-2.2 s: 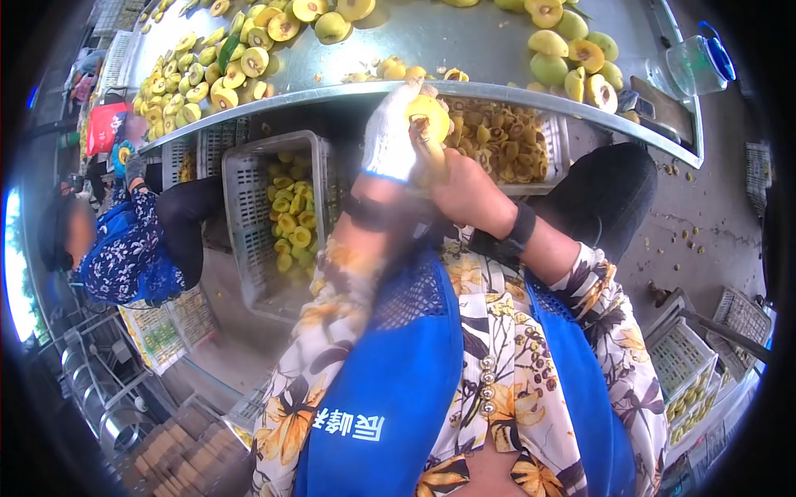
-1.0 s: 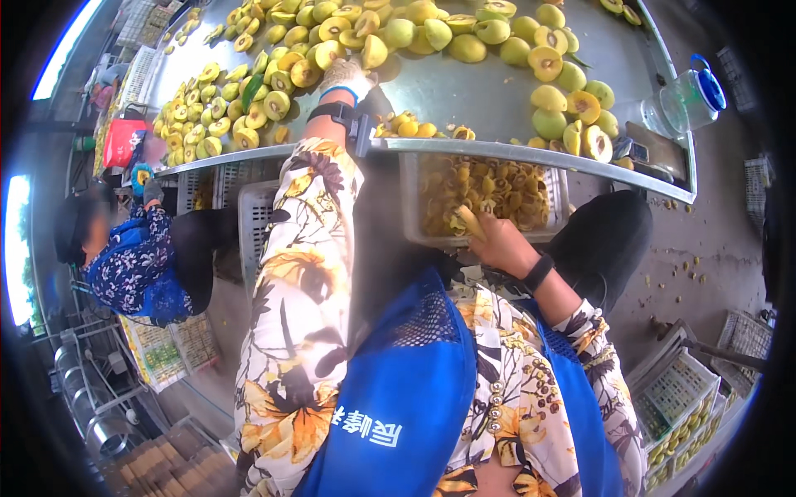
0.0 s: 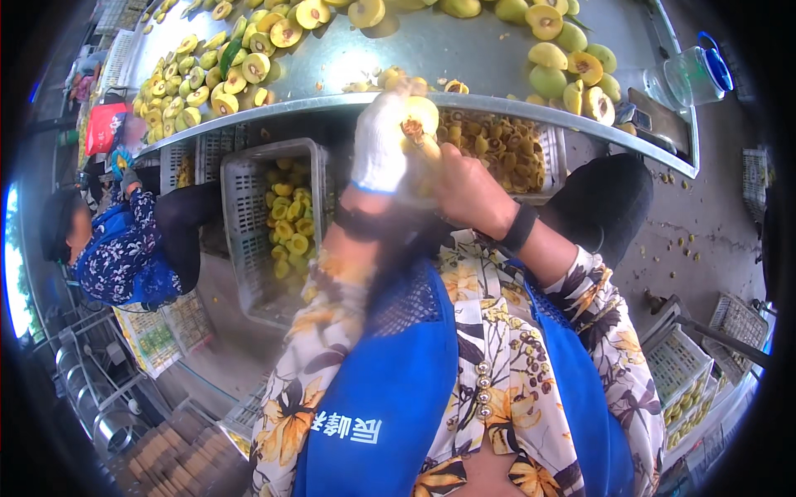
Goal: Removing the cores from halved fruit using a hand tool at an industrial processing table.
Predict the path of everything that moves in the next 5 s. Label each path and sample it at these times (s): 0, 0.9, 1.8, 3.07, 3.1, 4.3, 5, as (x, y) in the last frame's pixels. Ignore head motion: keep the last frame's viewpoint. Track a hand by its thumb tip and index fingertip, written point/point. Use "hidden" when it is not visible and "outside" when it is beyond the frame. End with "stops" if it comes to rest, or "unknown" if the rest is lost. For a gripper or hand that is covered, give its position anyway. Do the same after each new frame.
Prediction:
wooden-handled coring tool: (428, 149) (438, 169) (399, 189) (437, 173) (438, 172) (498, 140) (489, 86)
yellow peach half: (418, 119) (432, 136) (367, 151) hidden hidden hidden hidden
yellow peach half: (366, 11) (366, 11) (366, 11) (366, 11) (366, 11) (366, 11) (460, 95)
left hand: (388, 87)/(416, 88) (417, 92)/(440, 103) (337, 122)/(364, 125) (284, 169)/(282, 182) (291, 163)/(293, 174) (401, 72)/(393, 59) (470, 115)/(449, 61)
right hand: (435, 178)/(445, 163) (432, 203)/(429, 196) (400, 218)/(396, 212) (438, 207)/(439, 206) (438, 206)/(440, 205) (481, 158)/(485, 154) (468, 98)/(467, 91)

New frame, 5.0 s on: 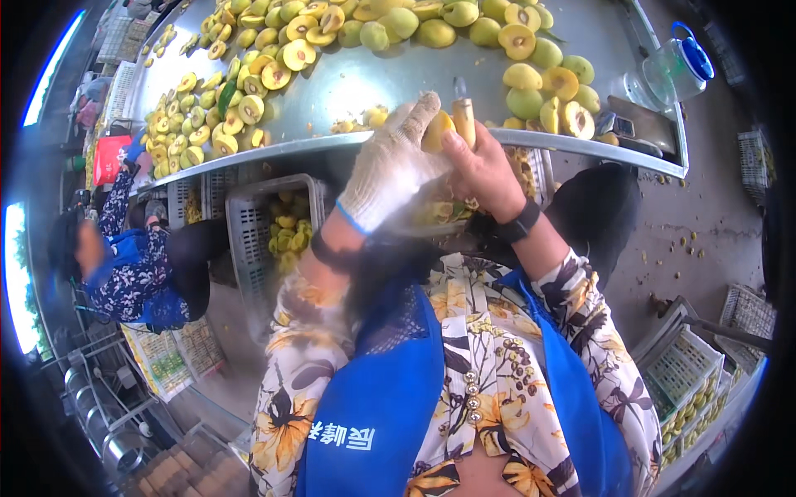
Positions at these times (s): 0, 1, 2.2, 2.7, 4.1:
wooden-handled coring tool: (464, 119) (431, 186) (423, 188) (420, 199) (418, 200)
yellow peach half: (437, 132) (417, 162) (413, 171) (414, 178) (409, 172)
left hand: (448, 150)/(425, 99) (381, 157)/(386, 132) (386, 155)/(400, 150) (397, 163)/(408, 156) (388, 143)/(406, 150)
right hand: (444, 135)/(445, 126) (434, 219)/(447, 204) (434, 219)/(438, 208) (427, 230)/(434, 218) (413, 219)/(425, 215)

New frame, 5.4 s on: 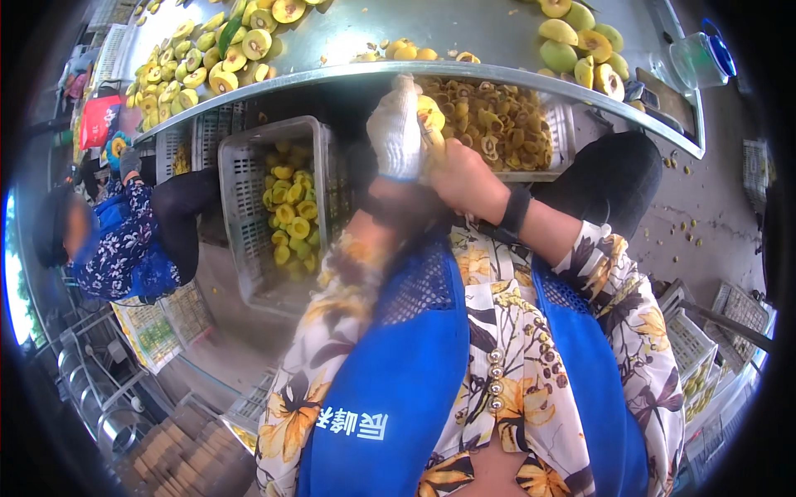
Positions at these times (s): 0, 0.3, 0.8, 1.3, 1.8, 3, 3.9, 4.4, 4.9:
wooden-handled coring tool: (434, 142) (438, 145) (434, 148) (436, 160) (439, 158) (453, 157) (444, 162) (445, 150) (462, 158)
yellow peach half: (428, 117) (430, 123) (431, 125) (430, 138) (428, 130) (442, 119) (437, 124) (318, 153) hidden
left hand: (399, 80)/(416, 87) (408, 89)/(429, 99) (408, 86)/(427, 100) (418, 101)/(428, 116) (401, 94)/(424, 105) (408, 75)/(432, 81) (418, 79)/(436, 94) (288, 130)/(316, 132) (569, 29)/(558, 11)
right hand: (435, 169)/(443, 163) (443, 169)/(450, 160) (425, 172)/(427, 178) (444, 185)/(449, 178) (434, 182)/(439, 178) (446, 187)/(445, 179) (448, 193)/(445, 191) (448, 181)/(445, 172) (474, 177)/(482, 168)

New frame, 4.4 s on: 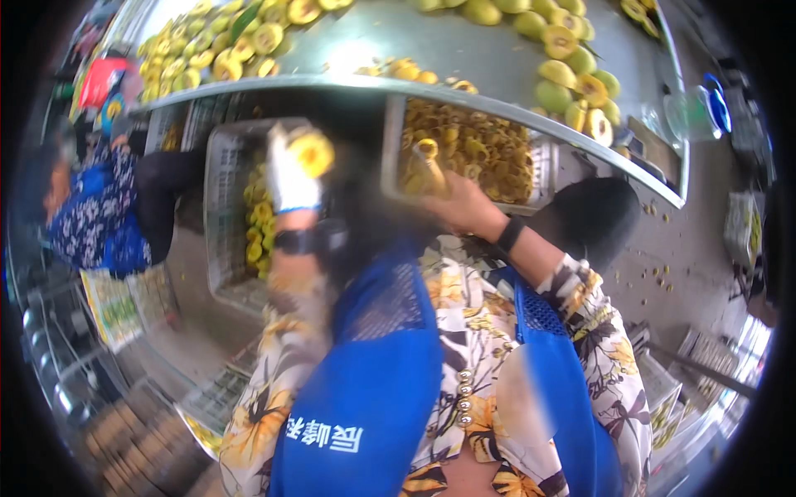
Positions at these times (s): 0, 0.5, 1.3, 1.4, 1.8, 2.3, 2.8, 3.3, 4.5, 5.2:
wooden-handled coring tool: (433, 171) (447, 181) (494, 125) (484, 128) (451, 155) (460, 158) (460, 157) (451, 154) (449, 160) (441, 168)
yellow peach half: (556, 73) (556, 73) (452, 135) (451, 139) (466, 139) (441, 134) (448, 134) (446, 134) (443, 135) (438, 139)
left hand: (287, 125)/(312, 132) (573, 76)/(567, 57) (448, 92)/(469, 113) (449, 99)/(467, 119) (463, 125)/(467, 115) (428, 106)/(437, 102) (423, 102)/(441, 104) (434, 97)/(451, 104) (443, 104)/(449, 108) (443, 96)/(453, 114)
right hand: (430, 202)/(429, 192) (455, 202)/(464, 194) (475, 145)/(485, 117) (472, 149)/(482, 126) (458, 171)/(466, 159) (454, 182)/(471, 177) (455, 182)/(470, 179) (447, 182)/(457, 177) (440, 179)/(447, 171) (433, 192)/(431, 184)

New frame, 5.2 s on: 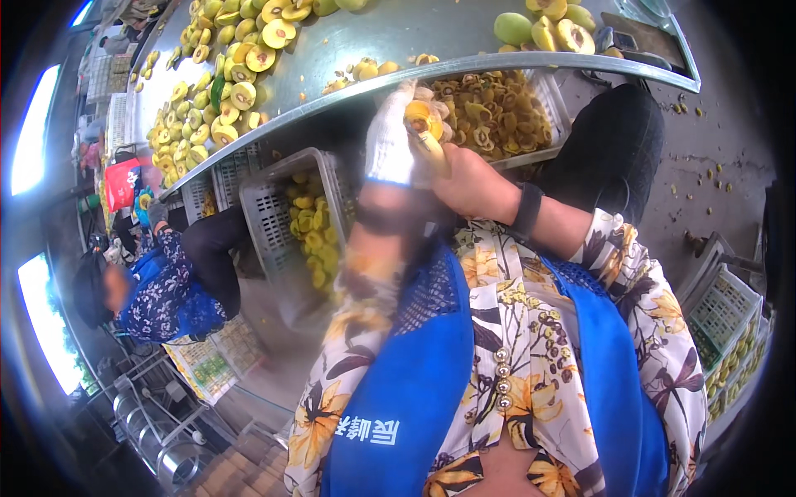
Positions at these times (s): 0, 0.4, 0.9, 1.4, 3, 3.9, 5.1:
wooden-handled coring tool: (432, 149) (429, 155) (432, 154) (465, 141) (437, 137) (444, 146) (441, 151)
green-skinned peach half: (512, 29) (512, 29) (512, 29) (513, 21) (433, 133) (419, 132) (429, 122)
left hand: (399, 83)/(419, 94) (395, 85)/(419, 95) (274, 137)/(268, 141) (512, 32)/(514, 24) (426, 131)/(444, 139) (367, 102)/(422, 108) (412, 91)/(428, 96)
right hand: (432, 175)/(430, 167) (429, 190)/(428, 186) (443, 176)/(452, 165) (475, 168)/(484, 161) (450, 158)/(450, 139) (460, 169)/(469, 161) (439, 184)/(441, 182)

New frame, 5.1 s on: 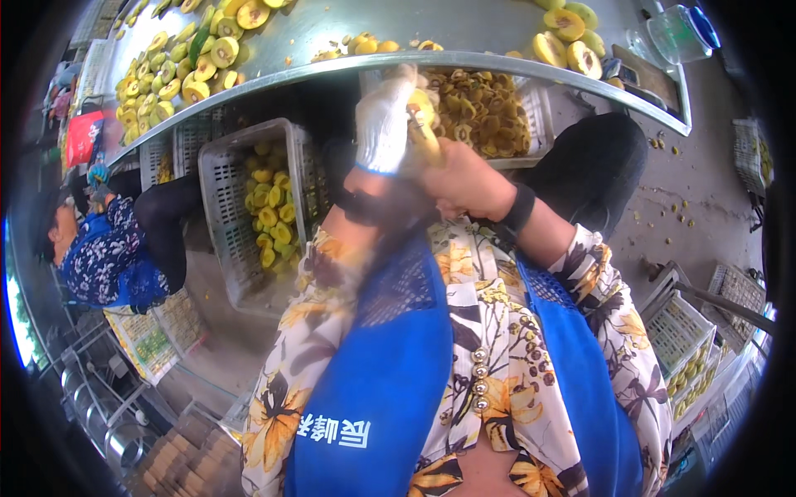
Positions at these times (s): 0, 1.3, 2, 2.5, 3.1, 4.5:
wooden-handled coring tool: (425, 140) (455, 147) (481, 83) (431, 122) (435, 123) (412, 150)
yellow peach half: (549, 50) (542, 47) (444, 96) (409, 98) (418, 96) hidden
left hand: (409, 74)/(422, 83) (551, 41)/(531, 27) (405, 65)/(430, 81) (378, 73)/(402, 71) (375, 68)/(404, 64) (234, 126)/(239, 130)
right hand: (418, 174)/(420, 173) (458, 166)/(463, 162) (459, 94)/(465, 80) (437, 149)/(449, 139) (432, 150)/(449, 142) (424, 177)/(428, 159)

